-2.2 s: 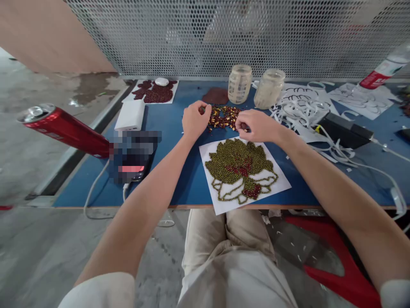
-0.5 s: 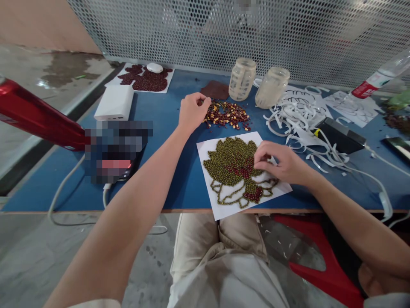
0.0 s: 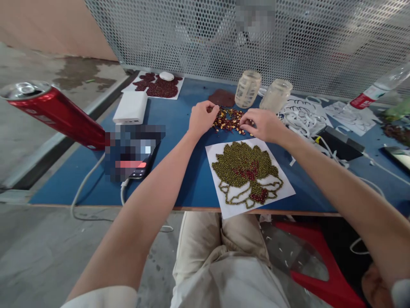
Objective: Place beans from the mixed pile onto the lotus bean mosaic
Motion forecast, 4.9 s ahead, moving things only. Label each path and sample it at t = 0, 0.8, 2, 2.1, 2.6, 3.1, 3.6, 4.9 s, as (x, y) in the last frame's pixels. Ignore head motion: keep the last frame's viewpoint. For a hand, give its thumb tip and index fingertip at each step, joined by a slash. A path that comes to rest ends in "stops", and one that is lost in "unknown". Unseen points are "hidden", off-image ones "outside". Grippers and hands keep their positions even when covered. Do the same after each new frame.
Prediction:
small red bean: hidden (235, 119) (259, 174) (259, 174) (260, 175) (258, 176) (259, 173) hidden
left hand: (216, 108)/(216, 114) (218, 115)/(218, 119) stops
right hand: (242, 126)/(241, 128) (238, 120)/(239, 121) (259, 174)/(259, 177) (259, 174)/(259, 177) (259, 175)/(261, 179) (256, 176)/(260, 178) (259, 173)/(263, 174) (257, 161)/(268, 162)

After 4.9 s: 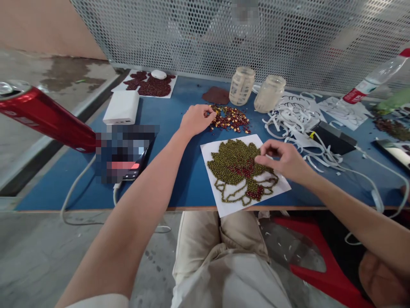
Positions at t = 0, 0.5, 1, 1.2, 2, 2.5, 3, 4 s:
small red bean: hidden hidden hidden (237, 119) (253, 176) (255, 173) (254, 173) hidden
right hand: (252, 158)/(263, 158) (245, 123)/(245, 124) (238, 122)/(238, 125) (238, 120)/(239, 125) (256, 175)/(256, 180) (254, 174)/(258, 175) (253, 175)/(258, 174) (246, 125)/(247, 127)

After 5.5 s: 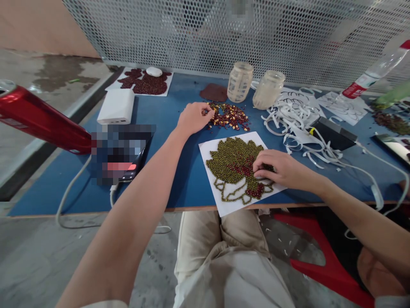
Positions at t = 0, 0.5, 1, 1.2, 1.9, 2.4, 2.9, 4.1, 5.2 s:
small red bean: hidden hidden hidden hidden (259, 107) (256, 174) (258, 169) hidden hidden
left hand: (212, 113)/(211, 118) (213, 114)/(212, 118) (213, 114)/(212, 118) (213, 114)/(212, 118) (213, 114)/(211, 119) (213, 114)/(212, 118) (213, 115)/(212, 118) (212, 114)/(211, 116) (213, 144)/(206, 147)
right hand: (253, 173)/(256, 175) (250, 169)/(259, 168) (259, 131)/(259, 134) (254, 119)/(252, 120) (260, 111)/(259, 113) (257, 175)/(258, 178) (257, 169)/(260, 172) (246, 113)/(246, 114) (242, 124)/(241, 126)

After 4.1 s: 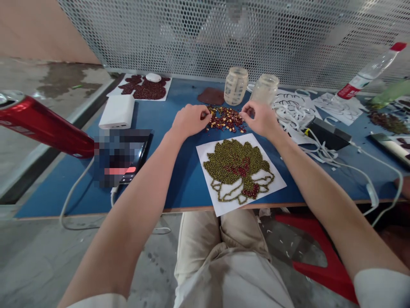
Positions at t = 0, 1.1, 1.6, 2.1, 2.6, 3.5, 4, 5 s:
left hand: (209, 117)/(208, 118) (209, 145)/(203, 149) (201, 143)/(199, 145) (207, 138)/(200, 140) (202, 144)/(192, 142) (208, 139)/(200, 140) stops
right hand: (242, 115)/(242, 116) (239, 126)/(238, 128) (238, 125)/(237, 127) (242, 124)/(239, 124) (241, 125)/(237, 129) (237, 132)/(228, 135) (231, 132)/(225, 138) (233, 132)/(231, 136)

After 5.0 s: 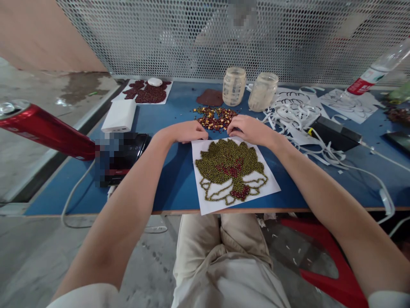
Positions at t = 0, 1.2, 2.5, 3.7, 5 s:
small red bean: hidden (242, 120) (231, 172) (231, 179) (230, 178)
right hand: (230, 134)/(229, 138) (244, 121)/(243, 123) (231, 171)/(234, 177) (230, 181)/(235, 182) (226, 183)/(236, 178)

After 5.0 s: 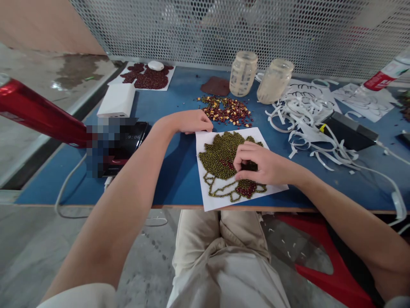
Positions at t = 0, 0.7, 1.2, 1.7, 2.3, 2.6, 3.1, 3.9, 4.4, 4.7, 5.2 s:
small red bean: hidden hidden hidden (251, 125) (264, 185) (260, 188) (257, 189) hidden hidden hidden hidden
right hand: (232, 178)/(242, 174) (249, 136)/(260, 141) (253, 128)/(253, 127) (252, 125)/(252, 129) (267, 184)/(266, 190) (264, 188)/(263, 193) (264, 196)/(253, 198) (259, 126)/(255, 126) (249, 121)/(248, 123) stops

